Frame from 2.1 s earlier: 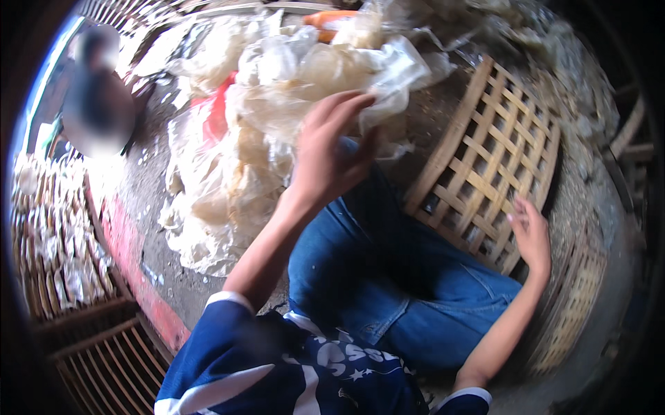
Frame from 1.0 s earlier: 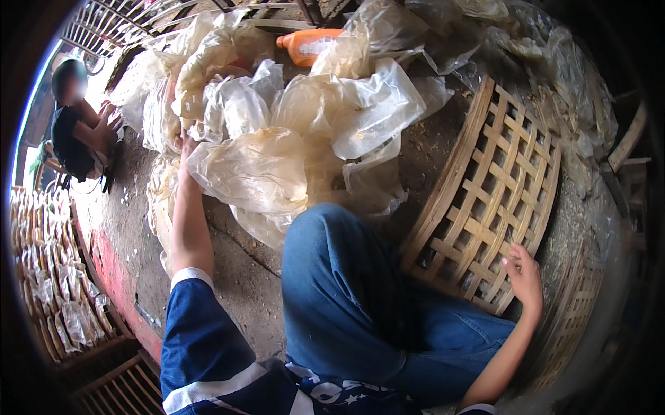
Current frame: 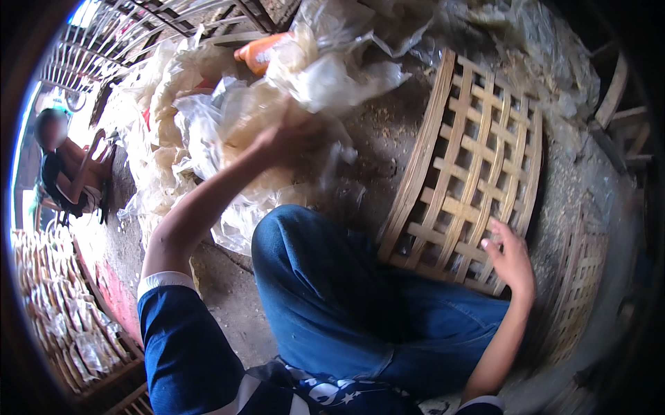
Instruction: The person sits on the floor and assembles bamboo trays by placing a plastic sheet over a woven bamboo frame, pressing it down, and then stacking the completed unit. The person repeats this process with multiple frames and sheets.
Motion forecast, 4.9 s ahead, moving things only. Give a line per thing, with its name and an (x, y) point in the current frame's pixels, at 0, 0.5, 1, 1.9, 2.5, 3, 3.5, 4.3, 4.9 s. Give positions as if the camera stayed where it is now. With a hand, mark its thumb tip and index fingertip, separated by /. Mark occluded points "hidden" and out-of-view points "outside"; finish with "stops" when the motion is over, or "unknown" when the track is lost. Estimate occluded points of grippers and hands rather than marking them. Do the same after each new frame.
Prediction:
heap of crumpled plastic sheets: (229, 130) (197, 108) (204, 107) (176, 117) (207, 103) (213, 87) (179, 102) (198, 129) (205, 97)
left hand: (310, 160)/(332, 137) (228, 110)/(244, 89) (263, 210)/(271, 201) (190, 125)/(191, 121) (239, 187)/(231, 160) (235, 150)/(235, 127) (226, 115)/(222, 107) (144, 241)/(153, 227) (167, 135)/(168, 149)
right hand: (487, 242)/(495, 219) (482, 241)/(491, 222) (477, 239)/(487, 219) (479, 240)/(489, 217) (470, 238)/(481, 219) stops

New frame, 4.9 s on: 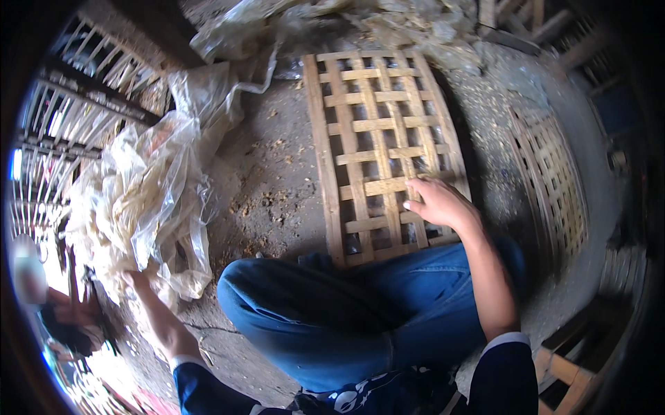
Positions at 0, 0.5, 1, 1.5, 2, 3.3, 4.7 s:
left hand: (126, 251)/(132, 262) (137, 281)/(147, 275) (274, 261)/(265, 239) (275, 257)/(267, 236) (271, 267)/(261, 247) stops
right hand: (409, 203)/(412, 183) (457, 113)/(457, 106) (471, 65)/(475, 54) (475, 63)/(475, 63) (475, 75)/(481, 69) (504, 93)/(506, 84) (486, 82)/(486, 75)

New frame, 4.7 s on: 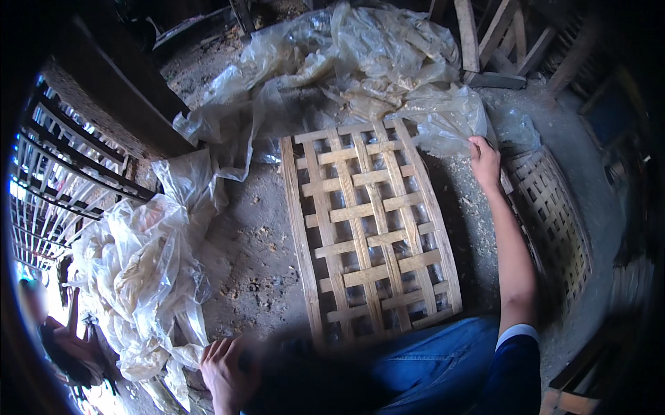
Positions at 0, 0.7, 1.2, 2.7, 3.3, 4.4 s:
translucent plastic sheet: (447, 119) (504, 145) (540, 196) (506, 248) (438, 246) (392, 267)
left hand: (256, 354)/(248, 340) (252, 352)/(245, 341) (251, 354)/(243, 342) (371, 268)/(389, 258) (369, 258)/(367, 240) (352, 267)/(337, 256)
right hand: (473, 143)/(472, 136) (559, 146)/(559, 128) (611, 140)/(607, 122) unknown

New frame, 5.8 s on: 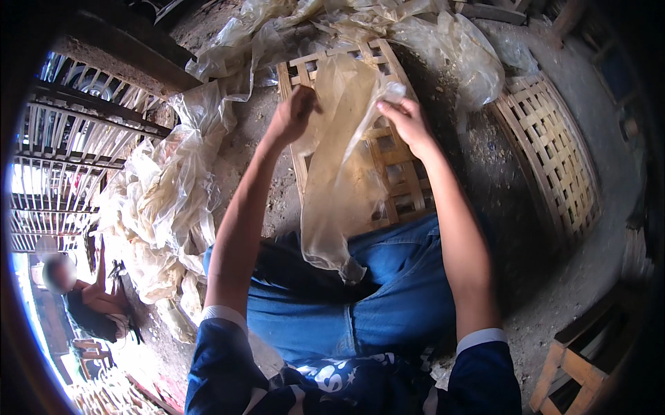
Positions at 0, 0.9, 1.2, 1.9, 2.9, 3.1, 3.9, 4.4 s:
translucent plastic sheet: (338, 156) (353, 118) (358, 128) (360, 123) (357, 126) (363, 129) (361, 134) (358, 128)
left hand: (311, 101)/(312, 96) (292, 30)/(291, 29) (312, 37)/(303, 23) (316, 178)/(303, 192) (332, 175)/(334, 179) (327, 177)/(326, 175) (329, 186)/(331, 171) (350, 189)/(345, 155)
right hand: (378, 106)/(375, 102) (420, 104)/(426, 99) (416, 126)/(427, 120) (417, 131)/(419, 131) (417, 126)/(421, 134) (426, 140)/(435, 143) (436, 146)/(444, 132) (359, 170)/(355, 139)

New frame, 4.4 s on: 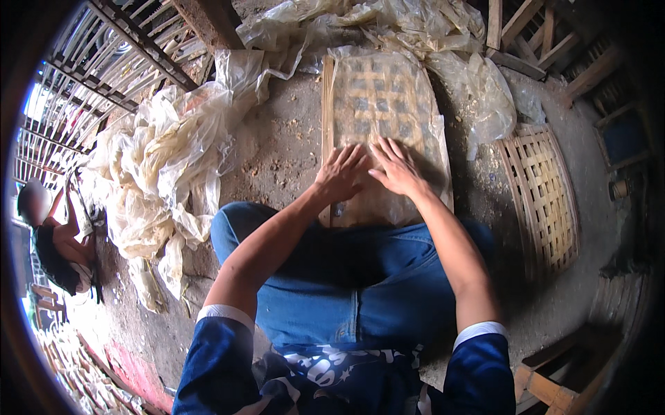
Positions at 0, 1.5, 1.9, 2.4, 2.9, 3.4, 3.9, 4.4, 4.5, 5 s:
left hand: (364, 186)/(366, 154) (353, 138)/(351, 130) (289, 111)/(281, 110) (361, 151)/(356, 123) (354, 216)/(372, 201) (367, 194)/(368, 181) (367, 174)/(369, 163) (373, 158)/(367, 133) (380, 158)/(371, 133) (380, 164)/(370, 138)
right hand: (376, 171)/(378, 142) (390, 162)/(395, 136) (409, 137)/(419, 120) (430, 149)/(455, 135) (429, 165)/(443, 143) (426, 176)/(444, 142) (424, 171)/(446, 138) (375, 162)/(379, 136) (418, 149)/(433, 134) (356, 138)/(354, 116)

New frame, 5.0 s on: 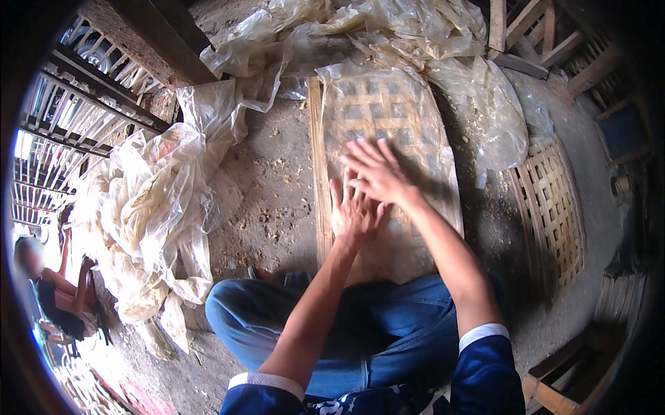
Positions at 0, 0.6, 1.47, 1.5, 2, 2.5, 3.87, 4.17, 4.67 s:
translucent plastic sheet: (387, 171) (384, 167) (398, 180) stops
woven bamboo frame: (549, 213) (549, 213) (553, 216) (552, 215) (552, 218) (562, 209) (556, 193) (565, 189) (570, 103)
left hand: (384, 204)/(372, 173) (388, 204)/(376, 172) (371, 189)/(355, 158) (366, 188)/(350, 158) (377, 187)/(365, 156) (373, 182)/(361, 152) (370, 183)/(361, 157) (382, 181)/(370, 153) (360, 140)/(351, 103)
right hand: (356, 175)/(352, 148) (379, 123)/(380, 98) (535, 257)/(547, 246) (536, 256)/(547, 245) (520, 261)/(540, 244) (574, 243)/(581, 236) (611, 237)/(613, 231) (617, 242)/(619, 235) (643, 219)/(639, 200)

